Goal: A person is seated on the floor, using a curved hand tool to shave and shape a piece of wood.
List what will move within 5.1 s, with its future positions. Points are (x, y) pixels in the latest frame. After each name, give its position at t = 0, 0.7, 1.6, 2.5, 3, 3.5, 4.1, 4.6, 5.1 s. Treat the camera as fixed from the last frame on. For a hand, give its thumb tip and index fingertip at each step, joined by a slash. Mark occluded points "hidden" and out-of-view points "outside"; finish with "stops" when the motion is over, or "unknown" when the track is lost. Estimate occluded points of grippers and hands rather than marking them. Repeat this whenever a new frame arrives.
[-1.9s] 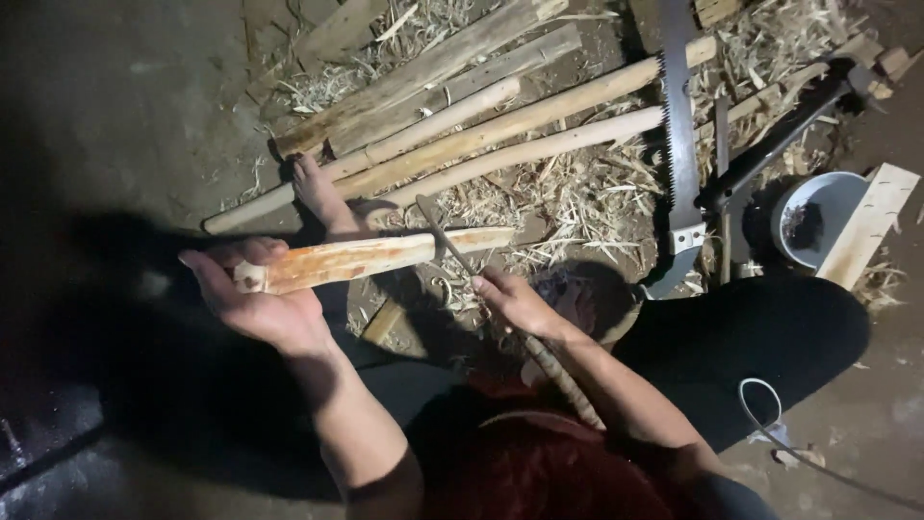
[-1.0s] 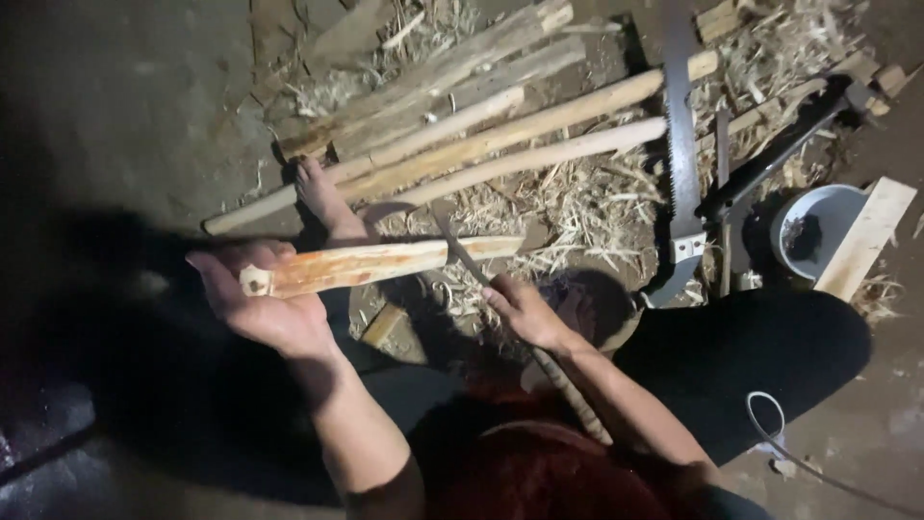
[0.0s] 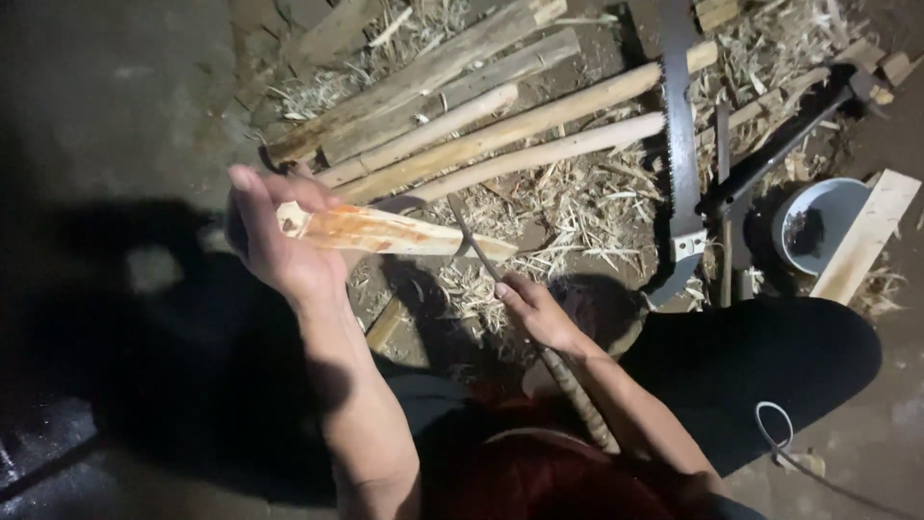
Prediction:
orange-streaked tapered wood piece: (393, 234) (418, 220) (400, 219) (384, 227) (389, 226) (388, 232) (393, 243) (394, 237) (392, 253)
curved sickle with wooden handle: (523, 318) (522, 312) (518, 310) (523, 303) (513, 315) (530, 305) (534, 297) stops
left hand: (227, 183)/(297, 210) (290, 155)/(358, 199) (251, 162)/(311, 188) (221, 172)/(277, 199) (231, 168)/(282, 196) (225, 171)/(279, 198) (234, 194)/(272, 220) (230, 202)/(276, 192) (310, 241)/(326, 197)
right hand: (499, 291)/(496, 302) (507, 294)/(503, 308) (498, 283)/(495, 298) (498, 278)/(495, 291) (490, 289)/(489, 295) (502, 276)/(503, 282) (509, 271)/(510, 283) (512, 263)/(513, 279) (514, 263)/(514, 275)

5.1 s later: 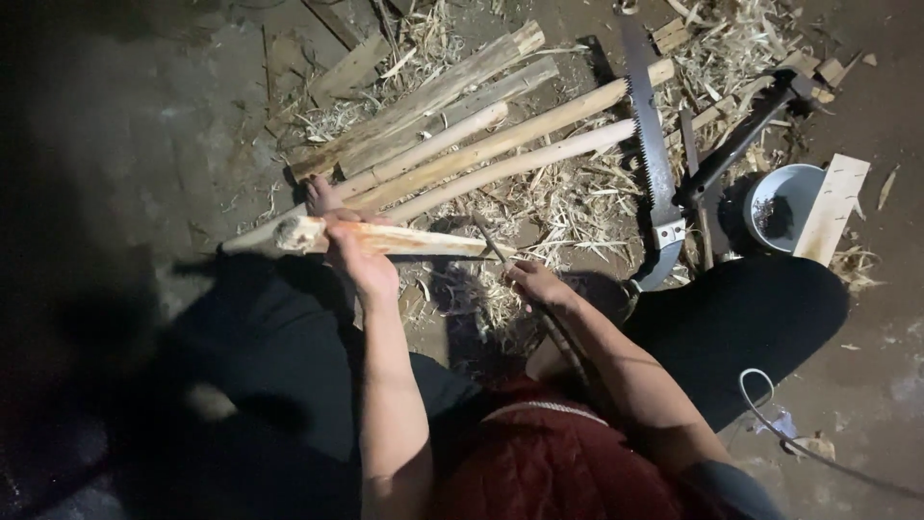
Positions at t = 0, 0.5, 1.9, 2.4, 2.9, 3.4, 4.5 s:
orange-streaked tapered wood piece: (397, 240) (381, 268) (373, 250) (377, 255) (377, 251) (375, 261) (378, 260)
curved sickle with wooden handle: (528, 292) (473, 330) (498, 310) (512, 306) (508, 309) (526, 305) (508, 323)
left hand: (326, 228)/(337, 196) (249, 289)/(286, 272) (227, 254)/(267, 259) (223, 259)/(263, 257) (228, 258)/(258, 255) (217, 275)/(262, 265) (219, 279)/(279, 272)
right hand: (506, 267)/(508, 280) (460, 309)/(459, 322) (475, 292)/(477, 298) (489, 289)/(491, 293) (485, 292)/(491, 300) (498, 285)/(506, 288) (483, 303)/(485, 304)

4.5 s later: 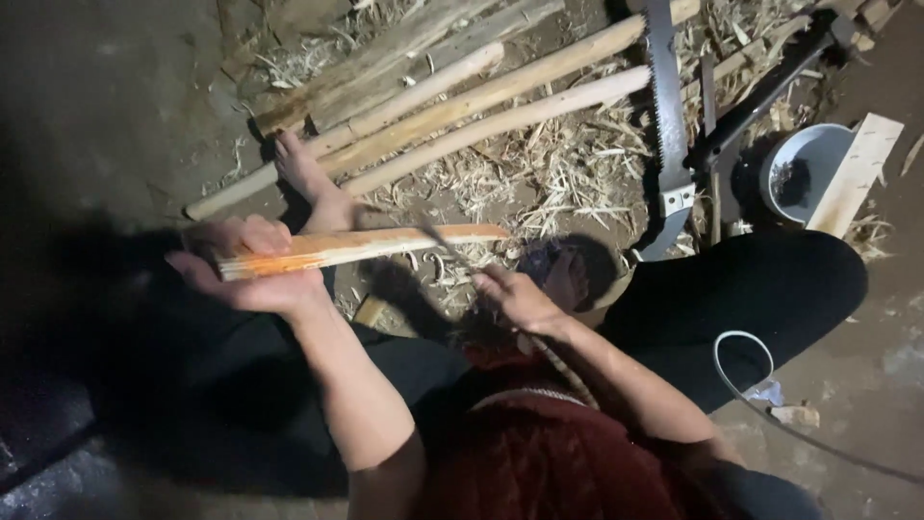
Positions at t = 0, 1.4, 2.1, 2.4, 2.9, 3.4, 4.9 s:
orange-streaked tapered wood piece: (361, 246) (349, 249) (356, 260) (366, 262) (354, 270) (352, 270) (370, 267)
curved sickle with wooden handle: (505, 303) (494, 290) (503, 286) (452, 324) (467, 316) (480, 301) (444, 337)
left hand: (175, 273)/(246, 263) (170, 277)/(225, 278) (161, 311)/(195, 282) (200, 289)/(235, 280) (190, 301)/(210, 299) (174, 310)/(196, 302) (242, 322)/(285, 289)
right hand: (479, 283)/(481, 281) (461, 269)/(462, 277) (474, 259)/(481, 274) (437, 311)/(442, 324) (450, 301)/(448, 301) (451, 293)/(456, 297) (445, 358)/(460, 351)

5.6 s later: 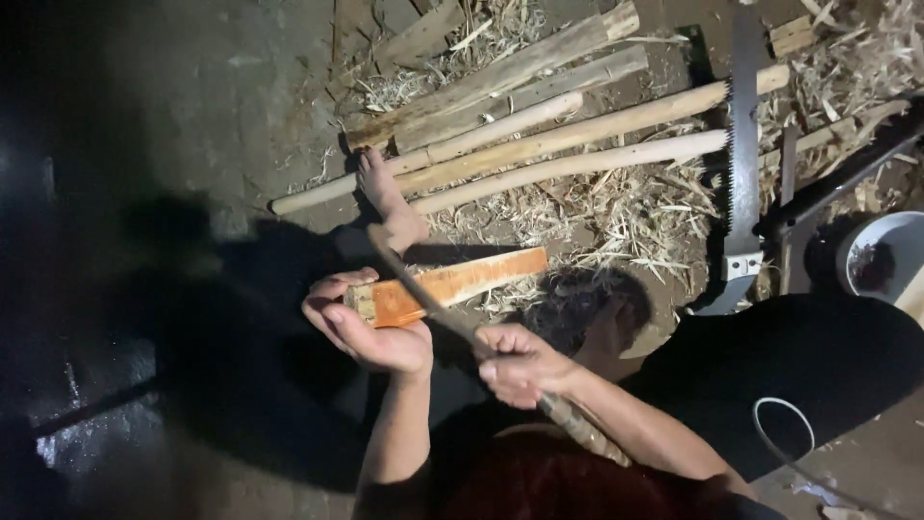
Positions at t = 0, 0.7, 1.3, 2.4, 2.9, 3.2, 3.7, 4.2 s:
curved sickle with wooden handle: (494, 357) (485, 386) (485, 380) (504, 343) (486, 360) (512, 334) (477, 378) (477, 371)
left hand: (326, 310)/(347, 291) (325, 312)/(341, 292) (328, 302)/(342, 288) (317, 288)/(332, 291) (299, 285)/(315, 281) (301, 288)/(319, 284) (311, 311)/(327, 286) (307, 320)/(324, 294)
right hand: (485, 376)/(498, 371) (486, 391)/(489, 386) (485, 381)/(483, 380) (489, 345)/(493, 343) (478, 364)/(484, 358) (494, 333)/(504, 332) (475, 392)/(486, 383) (475, 378)/(477, 372)

